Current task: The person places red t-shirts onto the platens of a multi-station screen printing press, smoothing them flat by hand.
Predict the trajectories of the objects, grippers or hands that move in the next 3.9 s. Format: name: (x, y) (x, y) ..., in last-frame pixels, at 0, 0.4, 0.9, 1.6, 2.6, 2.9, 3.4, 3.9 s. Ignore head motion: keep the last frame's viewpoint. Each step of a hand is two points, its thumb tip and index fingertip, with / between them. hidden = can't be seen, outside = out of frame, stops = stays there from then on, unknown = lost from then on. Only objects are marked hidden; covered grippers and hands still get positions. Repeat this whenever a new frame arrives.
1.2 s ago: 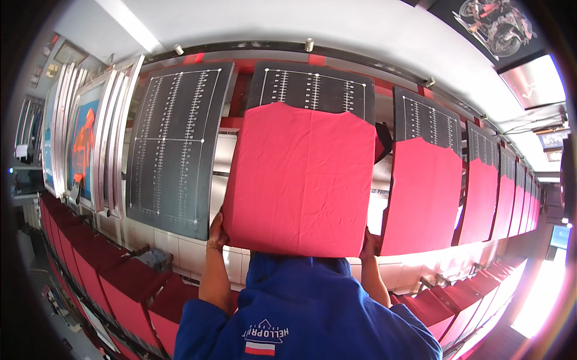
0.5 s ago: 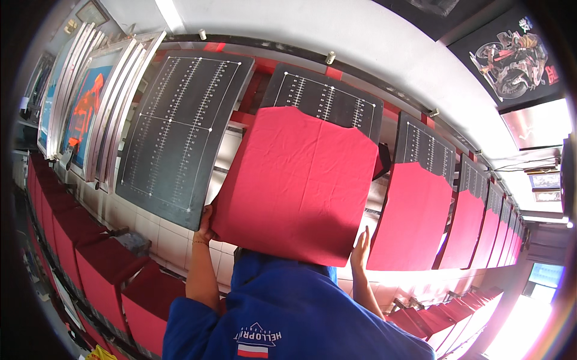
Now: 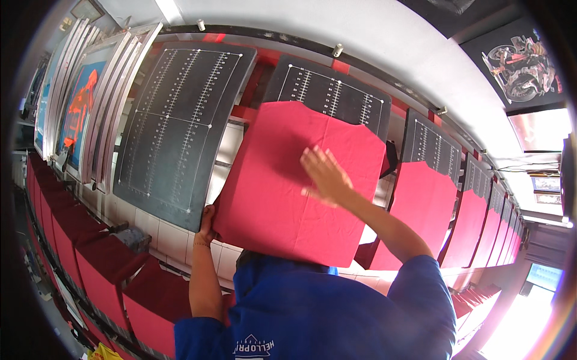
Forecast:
red t-shirt: (305, 183) (306, 183) (301, 184) (311, 182) (316, 178) (311, 180) (317, 187) (317, 187)
left hand: (212, 205)/(216, 206) (217, 202)/(220, 203) (209, 207)/(215, 209) (286, 225)/(275, 202) (369, 216)/(373, 191) (343, 261)/(356, 240) (345, 159)/(342, 134) (265, 226)/(256, 203)
right hand: (301, 189)/(303, 155) (320, 142)/(326, 114) (284, 151)/(288, 122) (382, 131)/(392, 125) (376, 152)/(383, 149) (310, 188)/(308, 161) (335, 253)/(355, 242) (369, 245)/(357, 234)

